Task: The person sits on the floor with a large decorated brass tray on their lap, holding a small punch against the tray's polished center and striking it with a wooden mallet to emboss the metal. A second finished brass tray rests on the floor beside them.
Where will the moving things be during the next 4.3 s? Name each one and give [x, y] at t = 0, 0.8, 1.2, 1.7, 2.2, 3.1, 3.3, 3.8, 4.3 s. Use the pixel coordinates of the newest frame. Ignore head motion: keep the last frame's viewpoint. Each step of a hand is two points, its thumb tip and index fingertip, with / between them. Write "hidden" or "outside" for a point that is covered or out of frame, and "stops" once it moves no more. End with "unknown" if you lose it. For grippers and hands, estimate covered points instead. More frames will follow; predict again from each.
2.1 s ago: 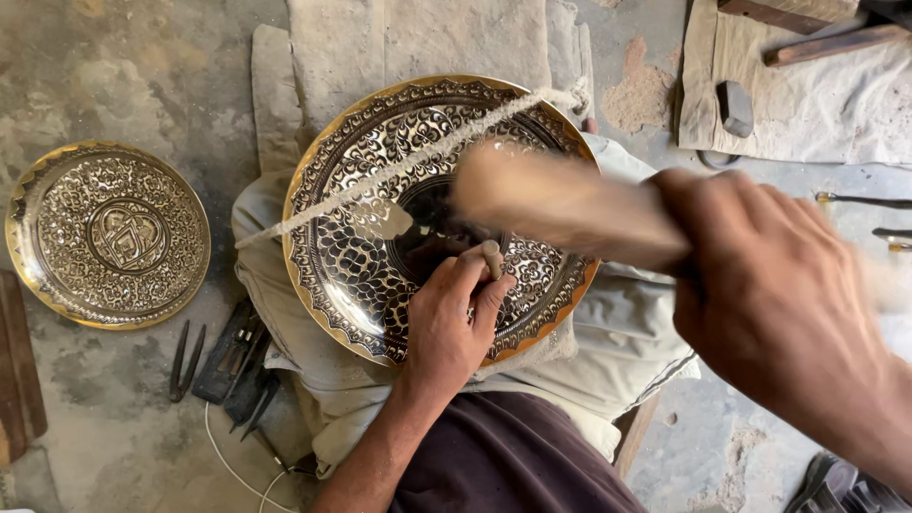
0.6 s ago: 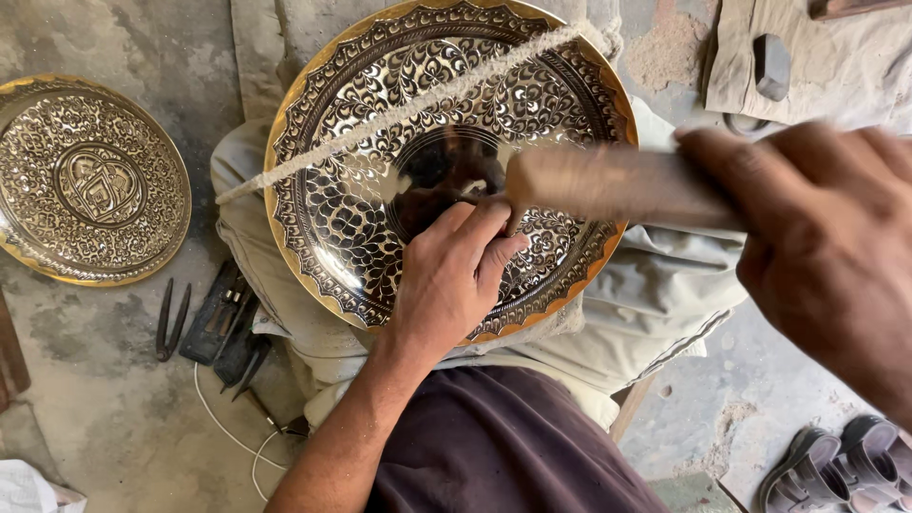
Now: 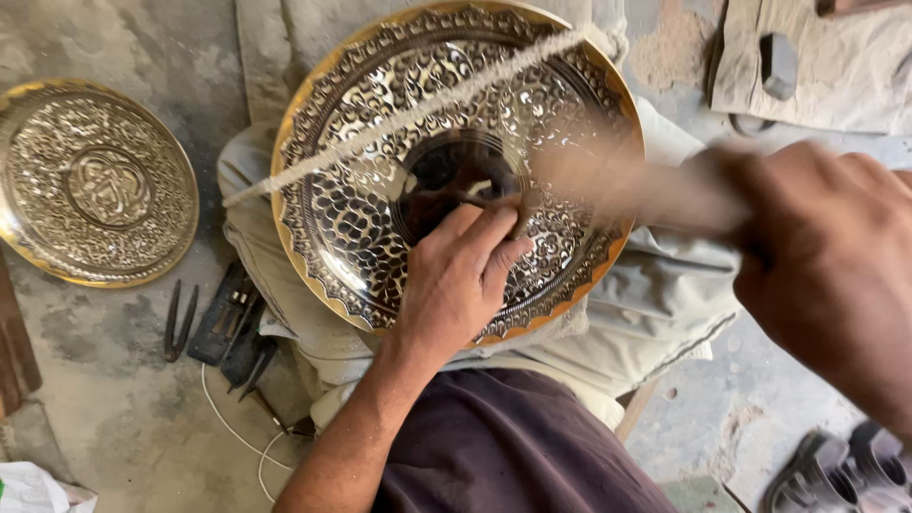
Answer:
wooden mallet: [705, 197] [692, 203] [672, 181] [645, 181] [645, 179] [659, 184] [725, 127] [626, 201] [602, 217]
small metal punch: [519, 222] [511, 228] [473, 230] [484, 233] [483, 229] [491, 233] [480, 230] hidden hidden
left hand: [530, 241]/[528, 201] [523, 240]/[513, 214] [504, 238]/[482, 236] [506, 236]/[484, 234] [508, 238]/[490, 235] [509, 240]/[489, 233] [509, 240]/[488, 233] [491, 245]/[471, 238] [484, 253]/[470, 238]
right hand: [736, 217]/[732, 142] [733, 222]/[712, 150] [735, 194]/[696, 118] [703, 188]/[669, 111] [720, 196]/[665, 128] [721, 171]/[653, 120] [739, 178]/[661, 118] [716, 206]/[651, 134] [672, 225]/[615, 152]

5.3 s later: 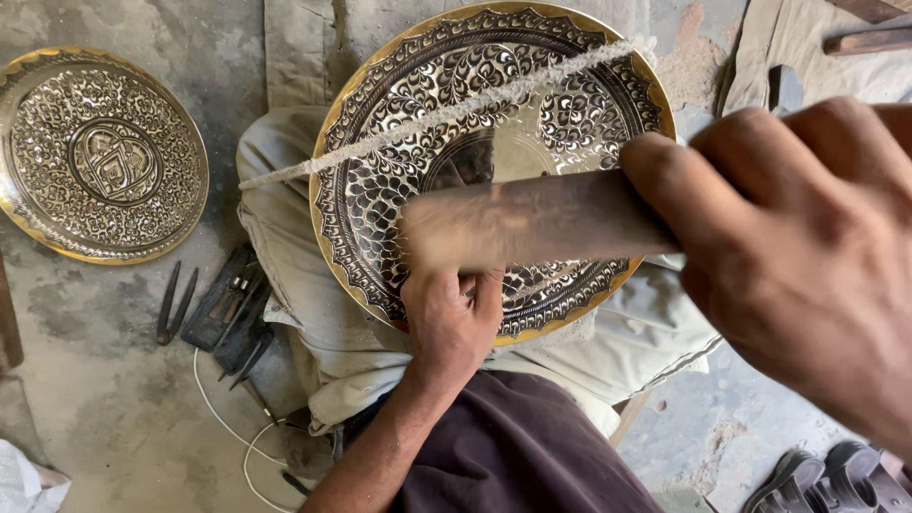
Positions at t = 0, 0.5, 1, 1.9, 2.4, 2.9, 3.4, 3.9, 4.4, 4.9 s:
wooden mallet: [627, 214] [627, 205] [653, 207] [820, 204] [659, 216] [664, 339] [698, 306] [699, 277] [704, 267] [711, 257]
small metal punch: hidden hidden hidden [271, 280] [251, 265] [340, 254] [509, 238] [510, 240] [514, 245] [517, 248]
left hand: [499, 254]/[487, 239] [503, 252]/[493, 238] [497, 252]/[478, 244] [322, 294]/[286, 274] [291, 275]/[255, 258] [370, 274]/[358, 250] [524, 273]/[523, 223] [525, 273]/[516, 236] [525, 274]/[515, 236] [529, 276]/[519, 247]
right hand: [688, 211]/[646, 153] [686, 216]/[633, 153] [641, 201]/[631, 129] [715, 191]/[736, 171] [586, 221]/[606, 194] [615, 340]/[652, 321] [690, 340]/[704, 250] [687, 305]/[704, 222] [700, 304]/[709, 223] [699, 313]/[709, 232]

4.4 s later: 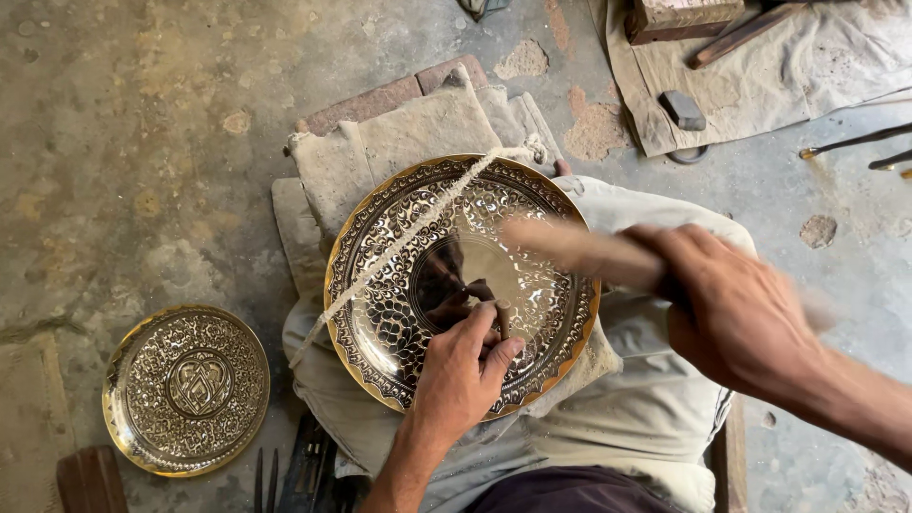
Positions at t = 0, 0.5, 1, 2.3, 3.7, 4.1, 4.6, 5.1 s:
wooden mallet: [658, 271] [661, 261] [680, 295] [638, 275] [647, 299] [659, 273] [655, 294] [717, 245]
left hand: [522, 340]/[501, 313] [524, 340]/[508, 321] [526, 342]/[509, 318] [513, 342]/[495, 334] [523, 350]/[506, 323] [522, 350]/[510, 321] [523, 352]/[513, 316] [514, 347]/[496, 320]
right hand: [676, 302]/[639, 237] [681, 309]/[649, 243] [686, 314]/[660, 250] [666, 293]/[638, 232] [690, 307]/[639, 240] [694, 306]/[638, 249] [702, 312]/[648, 258] [691, 291]/[651, 256]

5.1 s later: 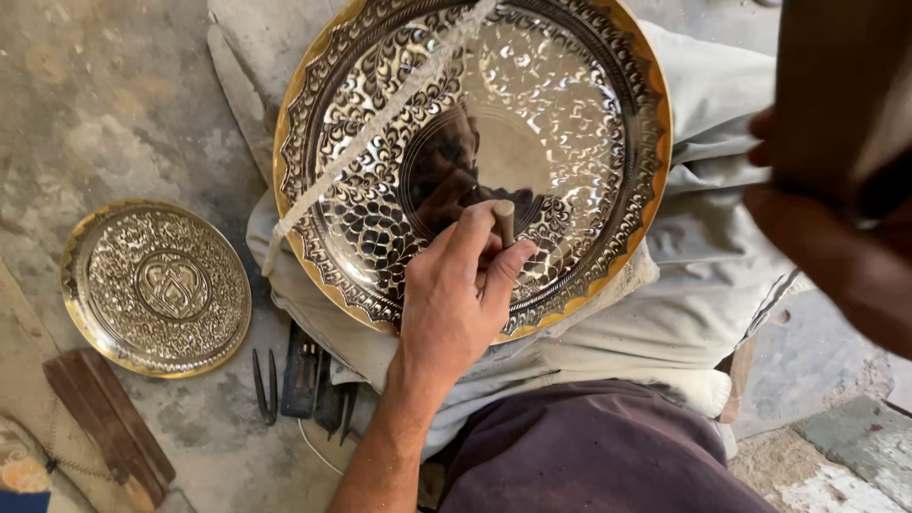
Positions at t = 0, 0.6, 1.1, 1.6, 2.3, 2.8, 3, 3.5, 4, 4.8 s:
wooden mallet: [841, 107] [830, 150] [733, 193] [719, 212] [751, 221] [710, 260] [711, 256] [773, 142] [725, 199] [720, 192]
small metal punch: [504, 224] [538, 228] [533, 234] [537, 233] [541, 235] [541, 241] [539, 242] [517, 213] [501, 223] [526, 239]
left hand: [533, 248]/[511, 214] [546, 255]/[543, 212] [543, 259]/[544, 215] [543, 260]/[545, 216] [543, 261]/[549, 215] [548, 262]/[550, 218] [548, 259]/[552, 214] [535, 241]/[520, 197] [528, 250]/[509, 209] [535, 267]/[531, 221]
right hand: [777, 175]/[731, 126] [750, 221]/[771, 138] [721, 225]/[736, 166] [731, 238]/[741, 161] [719, 259]/[723, 203] [727, 272]/[737, 199] [725, 277]/[716, 210] [747, 195]/[733, 129] [777, 228]/[728, 162] [736, 230]/[703, 170]

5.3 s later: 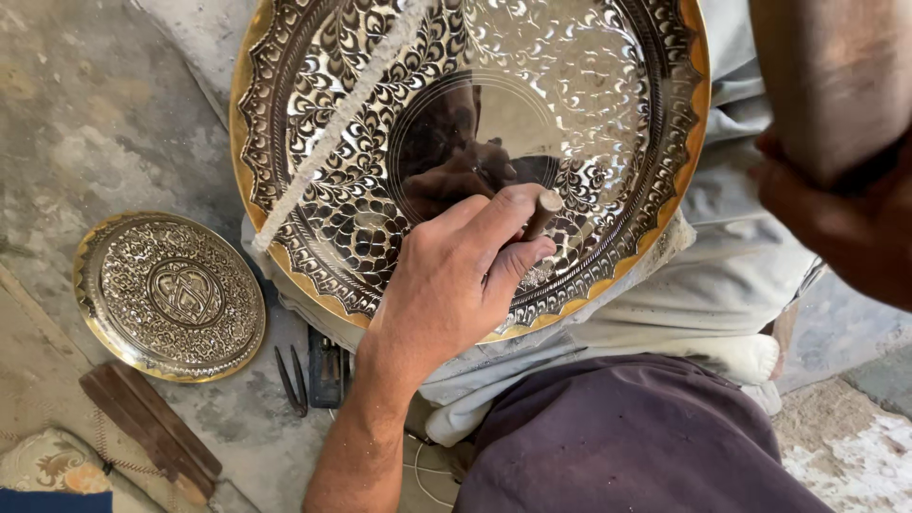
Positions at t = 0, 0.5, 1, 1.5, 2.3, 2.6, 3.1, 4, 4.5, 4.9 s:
wooden mallet: [834, 86] [790, 137] [769, 190] [876, 128] [751, 152] [777, 159] [894, 121] [806, 177] [818, 170] [799, 129]
small metal punch: [543, 215] [546, 214] [548, 219] [542, 211] [544, 208] [544, 204] [345, 258] [401, 105] [389, 269] [515, 221]
left hand: [553, 247]/[544, 197] [552, 244]/[549, 190] [558, 243]/[554, 189] [549, 244]/[541, 189] [548, 236]/[540, 191] [548, 235]/[542, 183] [408, 277]/[386, 245] [461, 110]/[406, 102] [431, 269]/[410, 267] [542, 243]/[522, 201]
right hand: [767, 174]/[733, 115] [778, 181]/[741, 121] [780, 181]/[743, 126] [790, 169]/[756, 114] [779, 191]/[753, 127] [762, 211]/[749, 144] [810, 200]/[860, 161] [754, 189]/[779, 177] [765, 189]/[788, 164] [825, 170]/[800, 51]

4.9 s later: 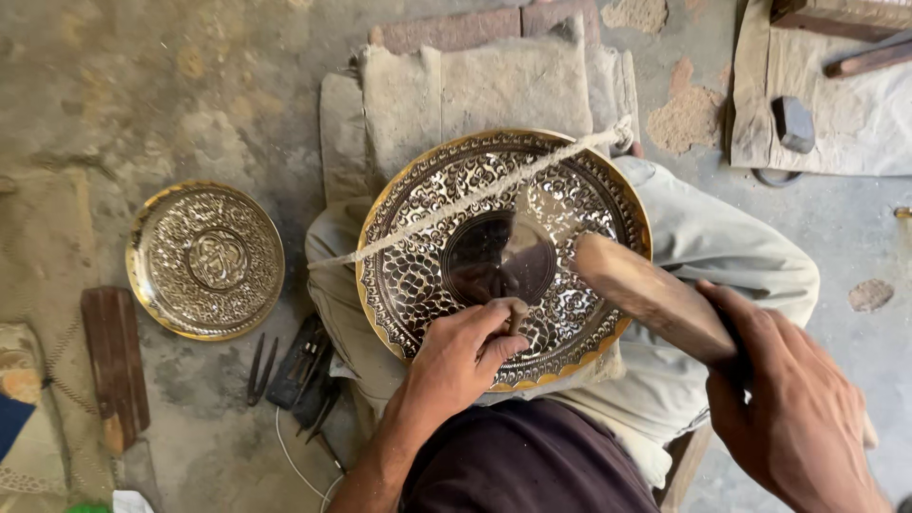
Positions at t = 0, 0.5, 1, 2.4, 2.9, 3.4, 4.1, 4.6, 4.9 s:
wooden mallet: [712, 335] [726, 309] [726, 340] [690, 324] [666, 309] [655, 328] [655, 337] [654, 334] [644, 302]
small metal punch: [514, 318] [537, 323] [537, 330] [507, 327] [504, 327] [506, 336] [509, 337] [494, 335] [471, 341]
left hand: [527, 340]/[524, 306] [537, 348]/[533, 312] [537, 353]/[536, 318] [519, 346]/[512, 317] [518, 345]/[504, 324] [519, 345]/[509, 322] [519, 348]/[513, 318] [509, 345]/[494, 330] [495, 349]/[475, 336]
right hand: [722, 367]/[723, 288] [705, 355]/[704, 297] [725, 376]/[703, 308] [731, 356]/[714, 294] [689, 338]/[659, 269] [708, 351]/[678, 288] [689, 342]/[676, 282] [710, 348]/[677, 298] [698, 327]/[662, 275]

